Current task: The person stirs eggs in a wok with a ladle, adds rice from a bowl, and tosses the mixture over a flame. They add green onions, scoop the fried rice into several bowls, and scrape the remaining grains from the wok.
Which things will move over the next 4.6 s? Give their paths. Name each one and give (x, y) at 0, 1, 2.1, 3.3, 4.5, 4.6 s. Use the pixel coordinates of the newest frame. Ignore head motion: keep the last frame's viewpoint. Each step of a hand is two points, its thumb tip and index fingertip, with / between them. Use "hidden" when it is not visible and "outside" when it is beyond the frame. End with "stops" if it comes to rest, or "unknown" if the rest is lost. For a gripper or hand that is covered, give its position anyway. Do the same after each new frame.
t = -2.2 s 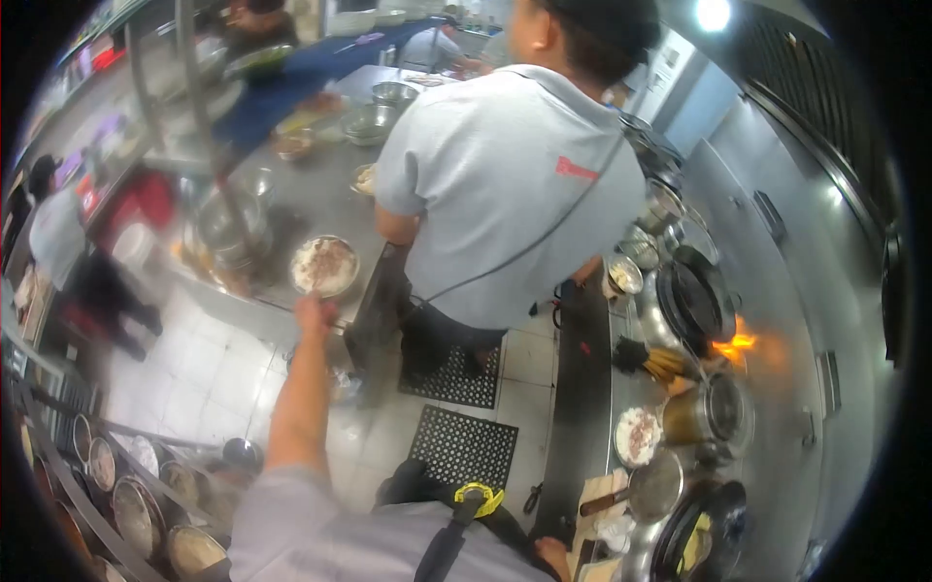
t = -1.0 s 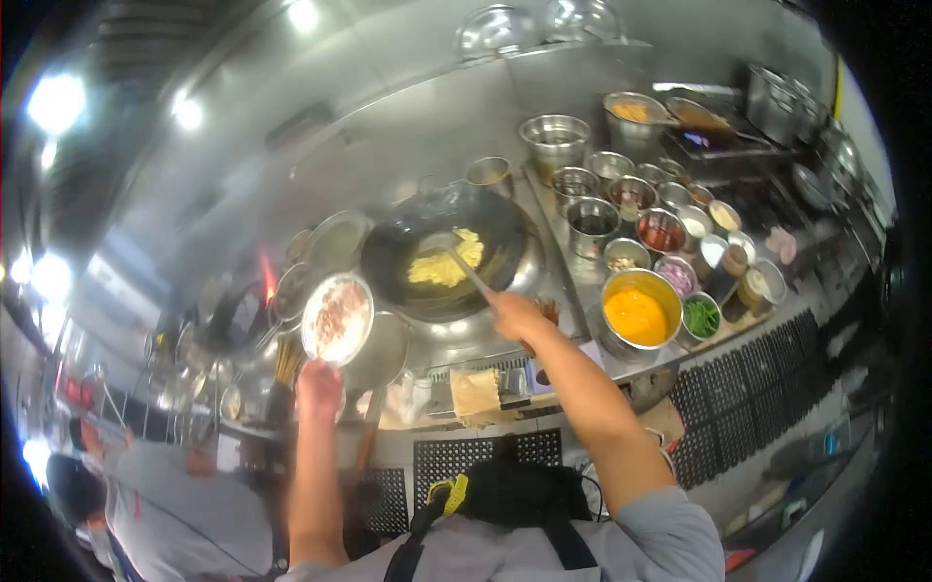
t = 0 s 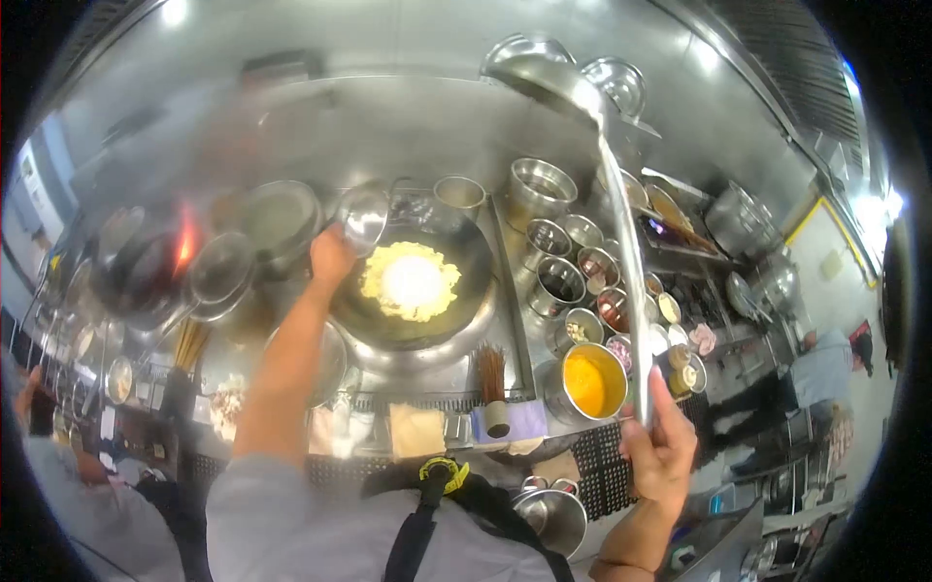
steel rice bowl: (360, 220) outside hidden hidden hidden hidden
steel rice bowl: (229, 409) (229, 409) (229, 409) (230, 413) (368, 231) (388, 268)
long steel ladle with wooden handle: (622, 226) hidden hidden (452, 343) (547, 286) (546, 295)
left hand: (345, 241)/(340, 238) outside outside (230, 443)/(231, 438) (343, 254)/(341, 238) (363, 265)/(364, 244)
right hand: (625, 425)/(644, 375) (259, 563)/(240, 550) outside (505, 413)/(498, 379) (568, 453)/(584, 409) (569, 458)/(587, 413)

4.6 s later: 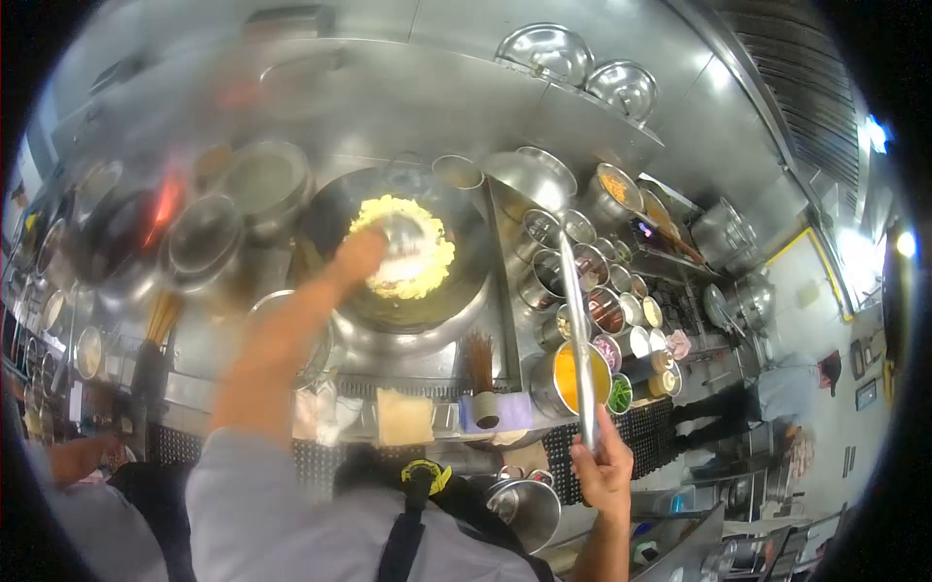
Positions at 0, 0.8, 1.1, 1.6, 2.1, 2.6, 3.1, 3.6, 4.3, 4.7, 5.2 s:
steel rice bowl: (395, 243) (249, 322) (222, 534) hidden hidden hidden hidden hidden hidden hidden hidden
long steel ladle with wooden handle: (572, 291) (448, 328) (449, 328) (449, 328) (449, 328) (449, 328) (449, 328) (449, 317) (548, 196) (454, 254) (451, 274)
white cloth: (333, 412) (333, 412) (333, 412) (333, 412) (333, 412) (333, 412) (333, 412) (303, 405) (319, 400) (379, 338) (382, 334)
left hand: (371, 237)/(373, 215) (231, 380)/(229, 379) (218, 575)/(217, 573) unknown
right hand: (584, 448)/(604, 407) (490, 389)/(487, 359) (371, 453)/(351, 425) (203, 563)/(183, 548) outside/(175, 580) (283, 579)/(266, 565) (494, 467)/(489, 453) (491, 383)/(490, 350) (564, 352)/(568, 307) (480, 332)/(481, 297) (472, 361)/(469, 327)

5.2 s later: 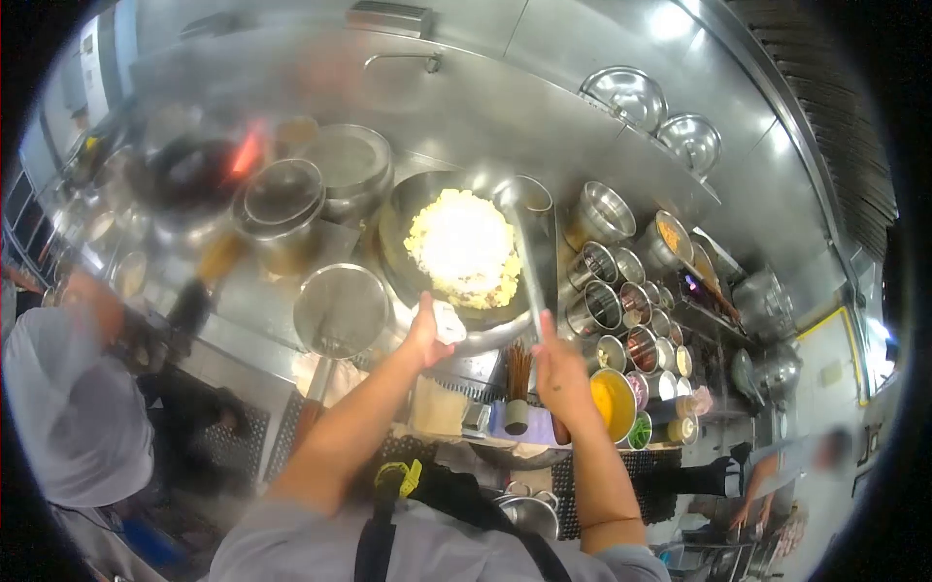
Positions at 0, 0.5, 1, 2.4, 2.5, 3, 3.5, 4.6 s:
long steel ladle with wooden handle: (529, 276) (495, 303) (600, 282) (515, 232) (508, 208) (562, 188) (519, 238) (539, 218)
black wok: (462, 249) (465, 247) (459, 271) (468, 244) (469, 244) (464, 246) (452, 271) (466, 270)
white cloth: (444, 323) (451, 322) (470, 358) (462, 325) (459, 325) (451, 328) (465, 339) (453, 366)
left hand: (426, 292)/(452, 307) (455, 292)/(465, 307) (461, 324)/(468, 328) (455, 306)/(462, 308) (455, 307)/(461, 310) (452, 307)/(458, 308) (460, 328)/(466, 328) (445, 353)/(448, 356)
right hand: (537, 354)/(540, 323) (522, 356)/(523, 328) (614, 416)/(618, 375) (585, 164)/(579, 176) (564, 126)/(561, 145) (591, 117)/(592, 124) (570, 122)/(572, 141) (577, 110)/(574, 112)

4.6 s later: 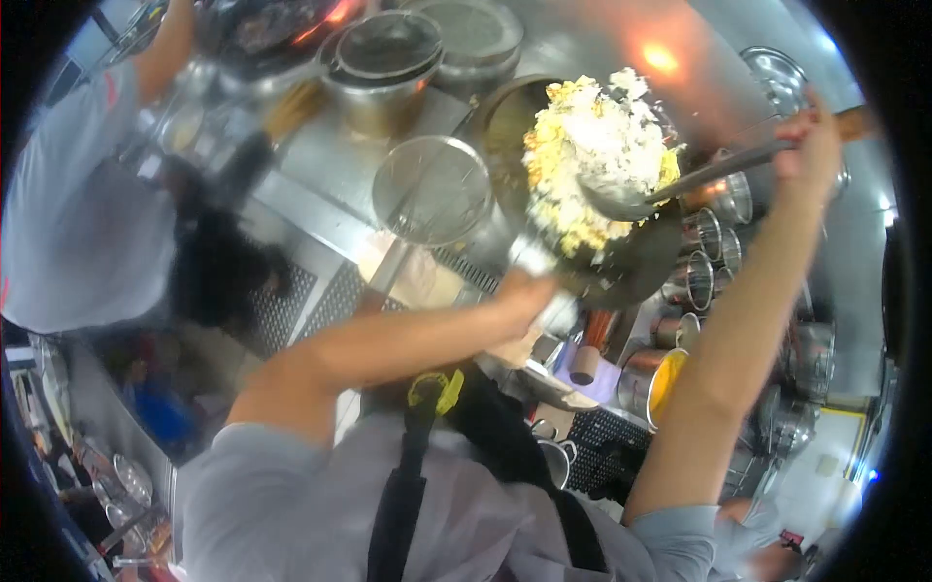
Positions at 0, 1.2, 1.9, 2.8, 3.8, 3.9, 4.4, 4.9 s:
long steel ladle with wooden handle: (709, 172) (673, 156) (673, 151) (672, 134) (675, 152) (712, 171) (692, 217) (659, 170)
black wok: (585, 186) (588, 159) (591, 160) (594, 158) (578, 192) (565, 207) (586, 176) (587, 189)
white cloth: (548, 291) (564, 248) (564, 245) (562, 247) (515, 303) (521, 338) (579, 288) (541, 290)
left hand: (554, 279)/(553, 283) (573, 230)/(576, 235) (572, 222)/(575, 228) (571, 226)/(572, 233) (537, 296)/(536, 299) (542, 306)/(542, 311) (573, 279)/(576, 283) (552, 285)/(556, 288)
right hand: (804, 91)/(799, 90) (747, 115)/(742, 118) (728, 82)/(728, 94) (701, 67)/(702, 80) (764, 105)/(762, 94) (805, 120)/(803, 103) (776, 140)/(784, 112) (745, 108)/(745, 106)

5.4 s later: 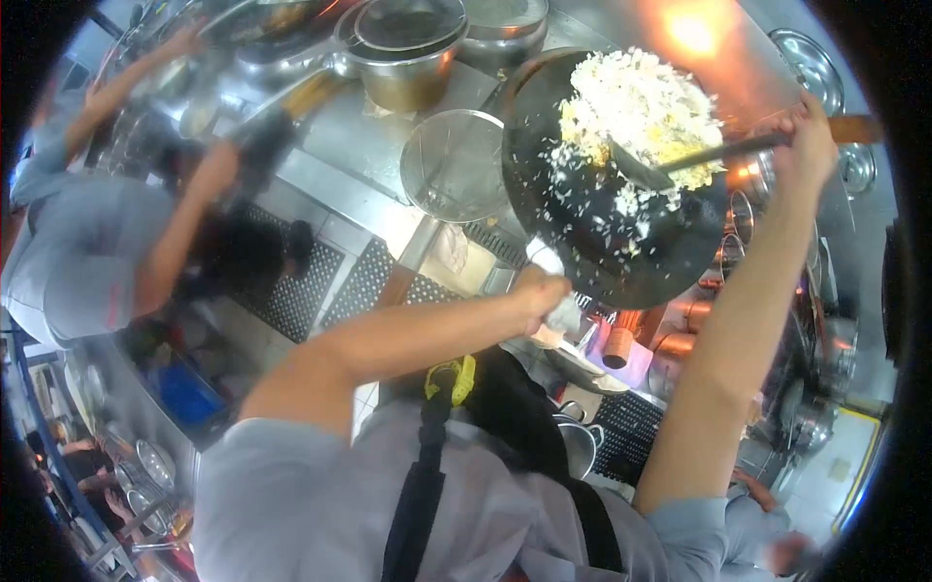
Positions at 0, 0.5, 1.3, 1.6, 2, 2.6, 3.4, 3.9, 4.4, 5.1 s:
long steel ladle with wooden handle: (717, 153) (687, 120) (716, 154) (713, 125) (679, 99) (715, 150) (725, 115) (707, 119) (716, 163) (695, 111)
black wok: (615, 178) (622, 136) (624, 134) (625, 134) (622, 135) (628, 135) (629, 133) (639, 138) (630, 134) (630, 134)
white cloth: (556, 288) (603, 223) stops
left hand: (574, 279)/(579, 278) (609, 199)/(610, 207) (608, 201)/(611, 207) (608, 201)/(611, 207) (608, 204)/(611, 210) (606, 200)/(609, 205) (606, 201)/(609, 206) (607, 203)/(612, 208) (608, 201)/(610, 206) (608, 209)/(608, 211)
right hand: (797, 90)/(795, 101) (759, 61)/(756, 67) (768, 80)/(764, 95) (761, 55)/(759, 69) (712, 43)/(704, 43) (782, 96)/(779, 101) (757, 50)/(762, 56) (771, 79)/(771, 76) (760, 100)/(761, 109) (718, 40)/(719, 49)

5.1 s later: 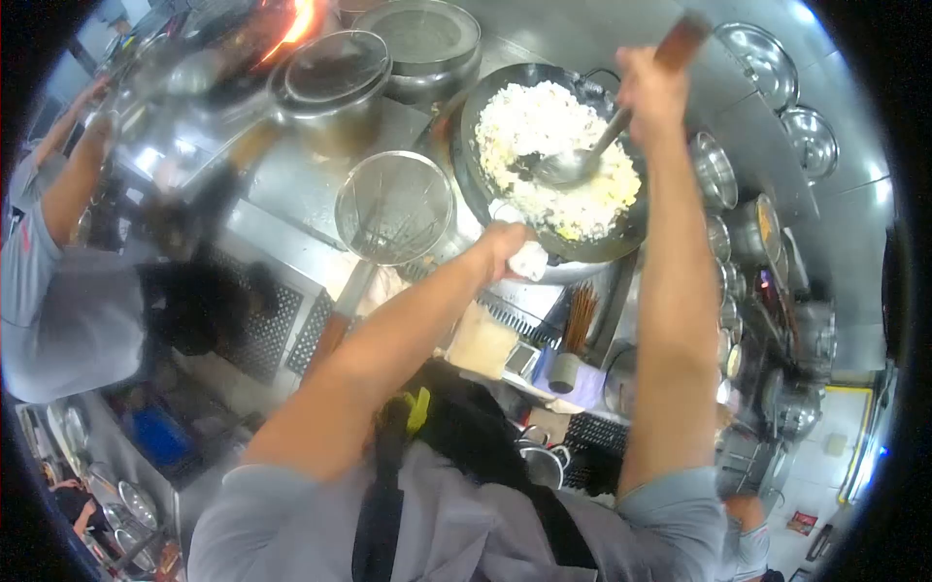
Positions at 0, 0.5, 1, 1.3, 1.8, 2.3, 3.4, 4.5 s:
long steel ladle with wooden handle: (612, 131) (681, 159) (626, 155) (601, 193) (641, 159) (653, 182) (583, 122) (637, 119)
black wok: (553, 162) (565, 162) (539, 185) (535, 189) (542, 200) (538, 204) (545, 163) (553, 161)
white cloth: (526, 256) (525, 253) (499, 311) (524, 288) (485, 313) (492, 319) (530, 256) (528, 257)
left hand: (534, 242)/(535, 243) (535, 234)/(541, 235) (507, 301)/(510, 305) (521, 274)/(527, 278) (498, 309)/(505, 311) (504, 293)/(506, 300) (527, 230)/(530, 242) (527, 234)/(529, 242)
right hand: (633, 48)/(636, 58) (740, 118)/(731, 113) (730, 82)/(720, 89) (737, 97)/(731, 94) (741, 100)/(739, 84) (716, 89)/(721, 111) (640, 34)/(641, 48) (664, 39)/(665, 52)

